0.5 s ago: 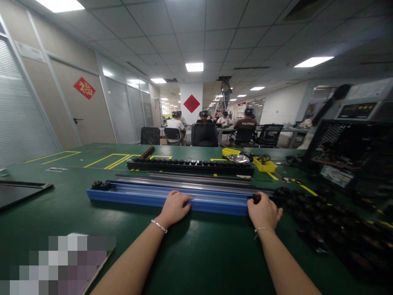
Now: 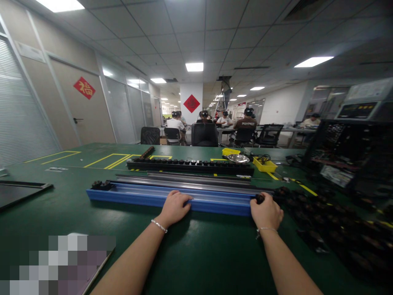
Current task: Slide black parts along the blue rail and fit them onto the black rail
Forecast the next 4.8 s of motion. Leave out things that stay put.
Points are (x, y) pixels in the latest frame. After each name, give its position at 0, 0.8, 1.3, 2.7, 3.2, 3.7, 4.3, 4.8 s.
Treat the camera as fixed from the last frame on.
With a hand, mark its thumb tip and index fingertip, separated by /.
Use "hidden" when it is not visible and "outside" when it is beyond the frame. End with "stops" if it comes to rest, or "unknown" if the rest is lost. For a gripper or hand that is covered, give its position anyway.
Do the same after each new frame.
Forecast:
small black plastic part: (260, 198) (266, 198) (267, 199) (276, 201) (277, 201) (279, 201) (293, 202) hidden
right hand: (256, 200)/(262, 194) (261, 199)/(267, 196) (262, 200)/(268, 195) (268, 200)/(275, 199) (270, 200)/(277, 198) (271, 200)/(277, 199) (285, 200)/(292, 200) unknown

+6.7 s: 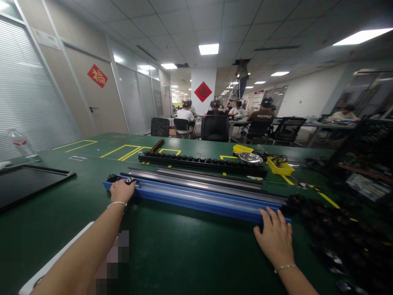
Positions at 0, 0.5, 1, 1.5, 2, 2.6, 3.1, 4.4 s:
small black plastic part: (129, 182) (130, 183) (133, 183) (136, 184) (138, 184) (142, 184) (143, 185) (148, 185)
left hand: (135, 182)/(127, 183) (135, 182)/(127, 183) (138, 182)/(130, 184) (141, 183)/(133, 185) (143, 184)/(134, 186) (145, 184)/(138, 186) (146, 185)/(139, 185) (151, 186)/(144, 186)

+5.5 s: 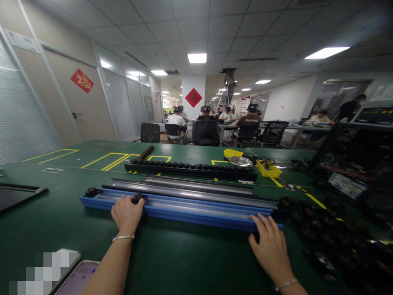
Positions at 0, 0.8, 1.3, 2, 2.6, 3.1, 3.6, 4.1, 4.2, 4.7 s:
small black plastic part: (137, 198) (140, 198) (143, 198) (145, 199) (147, 199) (149, 199) (151, 200) (154, 200) (154, 200) (157, 200)
left hand: (140, 198)/(134, 200) (144, 199)/(138, 200) (146, 199)/(141, 201) (148, 200)/(142, 201) (150, 200)/(144, 201) (152, 200)/(147, 202) (154, 200)/(148, 202) (157, 200)/(151, 203) (157, 200)/(152, 203) (161, 200)/(155, 204)

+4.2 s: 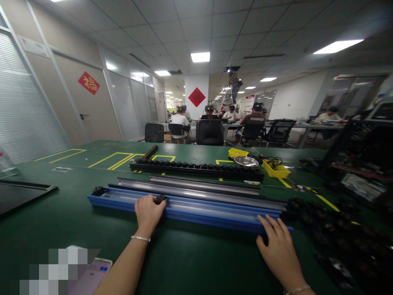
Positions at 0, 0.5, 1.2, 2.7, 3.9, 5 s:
small black plastic part: (160, 199) (163, 199) (166, 200) (174, 202) (183, 203) (189, 204)
left hand: (163, 200)/(158, 203) (167, 200)/(161, 203) (169, 201)/(164, 204) (177, 202)/(171, 205) (183, 205)/(179, 205) (187, 208)/(185, 205)

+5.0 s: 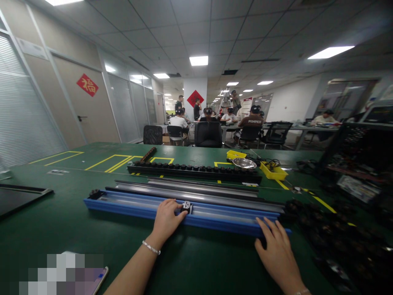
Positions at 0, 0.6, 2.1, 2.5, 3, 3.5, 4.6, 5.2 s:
small black plastic part: (187, 207) (190, 208) (194, 208) (195, 208) (196, 208) (199, 209) (205, 210) (205, 211)
left hand: (185, 212)/(183, 208) (188, 214)/(187, 209) (191, 219)/(192, 210) (190, 220)/(191, 212) (191, 222)/(192, 213) (194, 225)/(195, 212) (201, 228)/(201, 213) (202, 229)/(203, 214)

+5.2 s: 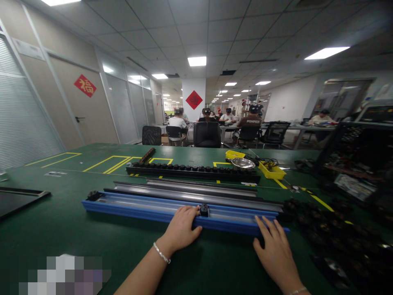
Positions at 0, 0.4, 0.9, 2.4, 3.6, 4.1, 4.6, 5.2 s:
small black plastic part: (204, 211) (206, 211) (209, 211) (213, 211) (221, 212) (223, 212) (227, 212) (228, 212)
left hand: (201, 229)/(202, 214) (203, 229)/(204, 214) (204, 228)/(205, 214) (210, 234)/(210, 212) (220, 236)/(218, 212) (221, 236)/(220, 214) (226, 237)/(224, 215) (228, 237)/(225, 216)

